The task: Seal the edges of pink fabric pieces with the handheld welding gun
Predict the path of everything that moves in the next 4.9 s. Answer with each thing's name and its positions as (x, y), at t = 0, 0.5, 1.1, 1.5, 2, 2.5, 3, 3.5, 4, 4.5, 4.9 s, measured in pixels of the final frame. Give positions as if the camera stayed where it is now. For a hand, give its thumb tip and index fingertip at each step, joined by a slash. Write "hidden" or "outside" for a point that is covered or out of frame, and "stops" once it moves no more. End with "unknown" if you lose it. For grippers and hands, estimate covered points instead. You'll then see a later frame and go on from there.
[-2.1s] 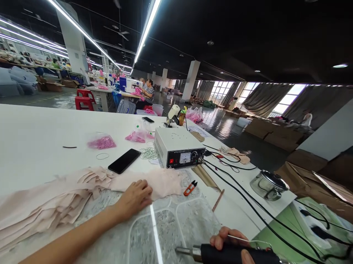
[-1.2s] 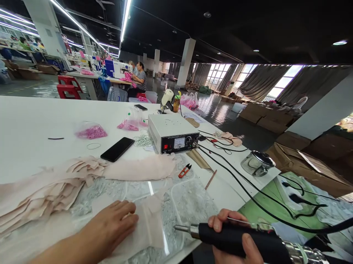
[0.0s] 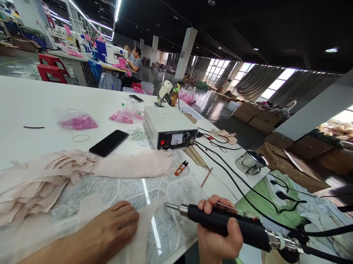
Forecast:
black handheld welding gun: (229, 224) (233, 222) (224, 215) (219, 211) (217, 209) stops
pale pink fabric piece: (128, 246) (136, 239) (100, 201) (99, 199) (98, 198) (99, 197) (97, 199) stops
left hand: (137, 229)/(139, 245) (145, 225)/(150, 232) (144, 215)/(160, 213) (143, 215)/(158, 212) (139, 215)/(158, 214) (141, 213)/(158, 213) (135, 217)/(159, 215) (132, 218)/(159, 215) (133, 219)/(160, 215) (135, 220)/(159, 215) (133, 221)/(159, 216)
right hand: (232, 217)/(219, 204) (232, 214)/(226, 202) (228, 215)/(218, 201) (227, 213)/(216, 198) (226, 211)/(216, 197) (223, 208)/(214, 196) (224, 208)/(214, 195) (225, 209)/(215, 197) (227, 211)/(216, 197) stops

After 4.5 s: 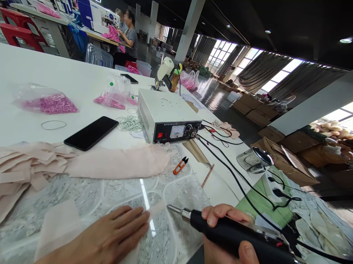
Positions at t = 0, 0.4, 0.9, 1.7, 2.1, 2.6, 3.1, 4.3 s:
left hand: (121, 236)/(152, 229) (119, 237)/(152, 229) (124, 239)/(153, 231) (131, 223)/(158, 224) (131, 225)/(160, 222) (130, 226)/(159, 223) (130, 225)/(159, 224) (133, 228)/(159, 227)
right hand: (249, 243)/(232, 218) (248, 244)/(231, 220) (249, 248)/(232, 221) (247, 243)/(231, 218) (248, 242)/(231, 219) (254, 251)/(235, 224) (254, 257)/(236, 225) unknown

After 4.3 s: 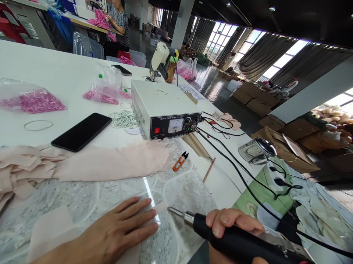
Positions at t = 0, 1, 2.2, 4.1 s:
black handheld welding gun: hidden (232, 229) (217, 231) outside

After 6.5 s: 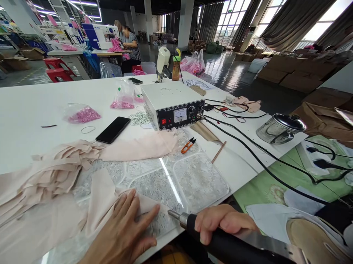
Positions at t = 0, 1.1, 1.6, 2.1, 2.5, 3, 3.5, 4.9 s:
black handheld welding gun: (234, 245) hidden hidden (188, 218) (180, 214) (174, 207) (169, 203) (152, 196)
pale pink fabric piece: (103, 202) (103, 206) (106, 207) (108, 208) (106, 208) stops
left hand: (150, 235)/(158, 208) (156, 247)/(162, 210) (155, 248)/(163, 210) (157, 250)/(163, 209) (164, 251)/(161, 209) (164, 250)/(160, 211) (159, 230)/(162, 209) (154, 221)/(159, 208)

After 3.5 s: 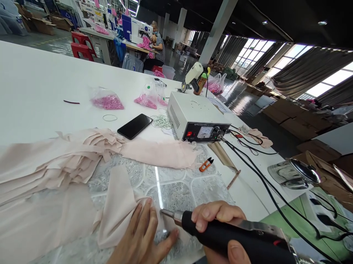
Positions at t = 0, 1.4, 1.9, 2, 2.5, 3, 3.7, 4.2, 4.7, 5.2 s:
black handheld welding gun: (229, 235) (214, 224) outside outside outside outside outside outside outside outside
pale pink fabric piece: (117, 208) (117, 209) (133, 219) (139, 224) (146, 206) (148, 224) (149, 229) (144, 234) (139, 232) (134, 238)
left hand: (167, 249)/(178, 227) (165, 238)/(178, 225) (135, 207)/(153, 203) (143, 195)/(152, 199) (172, 184)/(172, 173) (161, 209)/(167, 202) (175, 214)/(184, 213) (174, 218)/(189, 233) (170, 219)/(182, 230) (169, 222)/(184, 230)
right hand: (236, 242)/(222, 224) (215, 223)/(204, 210) unknown

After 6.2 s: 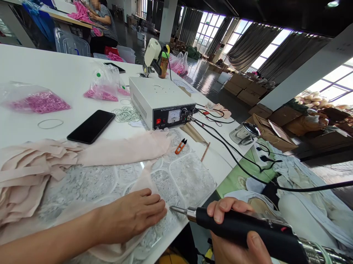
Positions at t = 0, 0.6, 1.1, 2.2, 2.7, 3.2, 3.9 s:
black handheld welding gun: (243, 230) (241, 230) (246, 234) (263, 240) (251, 233) (232, 221) hidden
pale pink fabric piece: (116, 248) (117, 246) (121, 245) (144, 183) (109, 199) (99, 211) (122, 194)
left hand: (152, 220)/(170, 217) (155, 219)/(167, 213) (154, 218)/(168, 213) (128, 214)/(163, 209) (125, 224)/(159, 208) (140, 232)/(162, 209) (142, 222)/(161, 209)
right hand: (253, 232)/(235, 211) (250, 233)/(233, 213) (251, 233)/(236, 216) (243, 236)/(236, 214) (249, 236)/(236, 217) (236, 223)/(225, 208) unknown

